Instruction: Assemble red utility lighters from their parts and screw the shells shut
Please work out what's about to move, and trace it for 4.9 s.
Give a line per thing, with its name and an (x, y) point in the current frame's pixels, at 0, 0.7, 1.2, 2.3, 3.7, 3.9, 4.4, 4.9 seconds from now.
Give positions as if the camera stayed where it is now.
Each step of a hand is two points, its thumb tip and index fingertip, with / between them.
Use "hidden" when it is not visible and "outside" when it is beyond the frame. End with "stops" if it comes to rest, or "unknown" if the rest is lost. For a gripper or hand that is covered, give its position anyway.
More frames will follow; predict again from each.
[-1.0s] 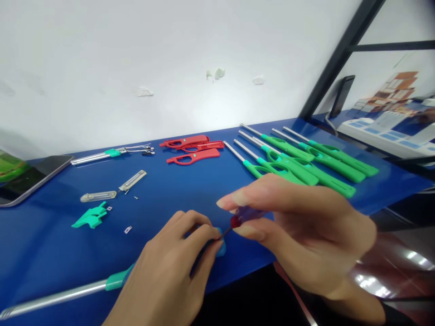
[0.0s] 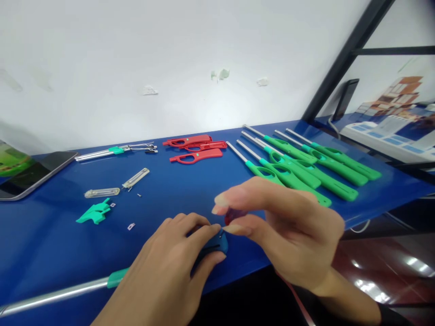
small screwdriver with red and clear purple handle: (230, 217) (224, 209) (232, 216) (224, 234) (221, 229) (222, 227) (224, 227) (222, 231)
left hand: (212, 240)/(221, 232) (211, 245)/(222, 235) (212, 245)/(223, 235) (218, 245)/(224, 236) (219, 250)/(226, 236) (217, 248)/(226, 235) stops
right hand: (224, 221)/(212, 208) (221, 212)/(212, 201) (217, 220)/(203, 200) (223, 240)/(198, 227) (225, 225)/(200, 221) (229, 220)/(199, 205) (229, 225)/(195, 202) (215, 233)/(199, 226)

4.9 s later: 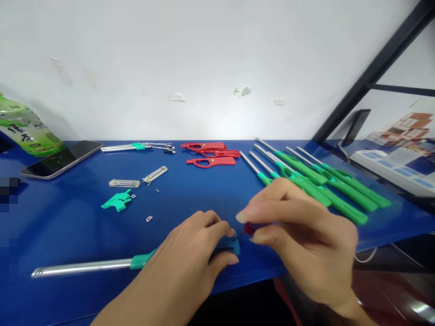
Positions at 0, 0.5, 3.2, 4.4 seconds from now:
small screwdriver with red and clear purple handle: (250, 228) (252, 222) (232, 204) (232, 204)
blue utility lighter with teal collar: (143, 261) (144, 260) (217, 195) (213, 213)
left hand: (225, 250)/(235, 240) (224, 250)/(235, 241) (174, 208)/(186, 189) (180, 212)/(207, 179)
right hand: (243, 229)/(239, 217) (245, 221)/(241, 208) (243, 216)/(219, 201) unknown

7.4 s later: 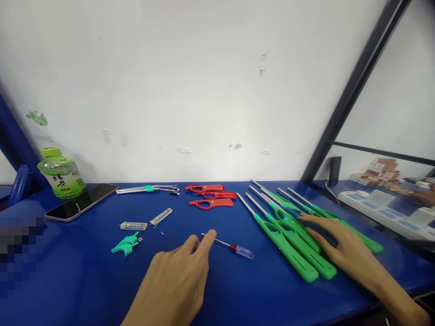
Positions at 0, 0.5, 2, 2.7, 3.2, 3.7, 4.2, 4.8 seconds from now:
red lighter shell half: (222, 196) (222, 196) (233, 202) (204, 301) (200, 307) (203, 299) stops
metal nozzle tube with teal collar and wires: (148, 189) (148, 189) (148, 189) (151, 193) (134, 232) (135, 316) (138, 316) (139, 315)
left hand: (196, 251)/(215, 230) (136, 221)/(145, 220) (119, 223)/(123, 222) (153, 196)/(151, 188) (126, 235)/(130, 232) outside/(135, 309) outside/(138, 306) (125, 325)/(139, 309)
right hand: (307, 230)/(299, 219) (247, 230)/(235, 218) (245, 210)/(233, 198) (235, 302)/(217, 302) (225, 312)/(213, 301) (223, 307)/(216, 284) (224, 307)/(213, 290) (224, 305)/(213, 292)

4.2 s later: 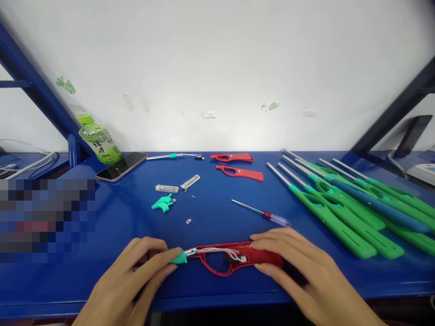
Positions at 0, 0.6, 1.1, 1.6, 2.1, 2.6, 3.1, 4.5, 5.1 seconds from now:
metal nozzle tube with teal collar and wires: (180, 258) (182, 257) (183, 256) (184, 257) (180, 258) (179, 257) (174, 258) (169, 256) (178, 261)
teal plastic trigger: (163, 206) (163, 206) (163, 206) (163, 206) (163, 206) (163, 206) (164, 205) (214, 255) (219, 261)
left hand: (169, 269)/(179, 251) (172, 264)/(181, 253) (167, 264)/(183, 253) (169, 267)/(185, 252) (171, 265)/(176, 257) (174, 260)/(170, 264) (154, 217)/(158, 209) (194, 262)/(206, 252) (194, 260)/(207, 263)
right hand: (259, 264)/(248, 249) (261, 262)/(249, 250) (261, 262)/(249, 253) (262, 260)/(252, 257) stops

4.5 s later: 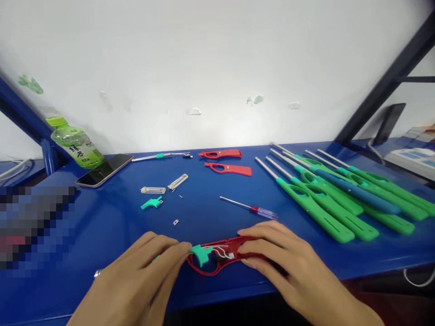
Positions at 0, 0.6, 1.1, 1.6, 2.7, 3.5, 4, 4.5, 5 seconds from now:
metal nozzle tube with teal collar and wires: (156, 260) (167, 264) (167, 259) (168, 257) (162, 253) stops
teal plastic trigger: (201, 254) (208, 260) (210, 257) (212, 257) (208, 254) (210, 253) (210, 253) (212, 256) (213, 256)
left hand: (179, 265)/(192, 254) (181, 262)/(195, 263) (178, 260)/(200, 254) (183, 258)/(203, 255) (179, 259)/(200, 247) (181, 260)/(201, 249) (180, 259)/(199, 250) (189, 254)/(203, 252) (191, 251)/(206, 254)
right hand: (249, 258)/(237, 255) (249, 257)/(237, 254) (249, 258)/(237, 252) (249, 260)/(232, 252) (228, 255)/(223, 257) (231, 249)/(225, 253) (233, 250)/(226, 256) (235, 252)/(227, 260) (234, 253)/(228, 260)

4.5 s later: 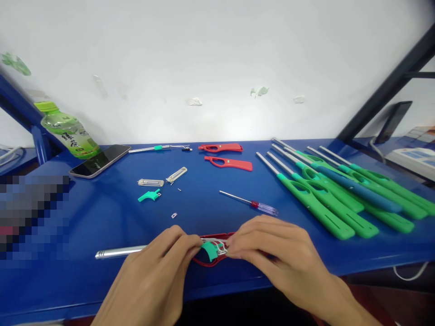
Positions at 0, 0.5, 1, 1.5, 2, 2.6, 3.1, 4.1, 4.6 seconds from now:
teal plastic trigger: (210, 250) (212, 250) (216, 251) (217, 252) (217, 252) (215, 248) (213, 244) stops
left hand: (186, 248)/(202, 245) (189, 245)/(204, 247) (200, 248)/(212, 248) (199, 247)/(210, 247) (198, 247)/(210, 249) (189, 252)/(210, 242) (184, 244)/(204, 235) (187, 239)/(206, 233) (187, 243)/(206, 233)
right hand: (234, 247)/(227, 255) (234, 247)/(227, 254) (240, 245)/(229, 252) (240, 245)/(229, 252) (240, 244)/(229, 257) (235, 246)/(228, 249) (231, 248)/(224, 248) (231, 247)/(224, 246) (230, 246)/(229, 251)

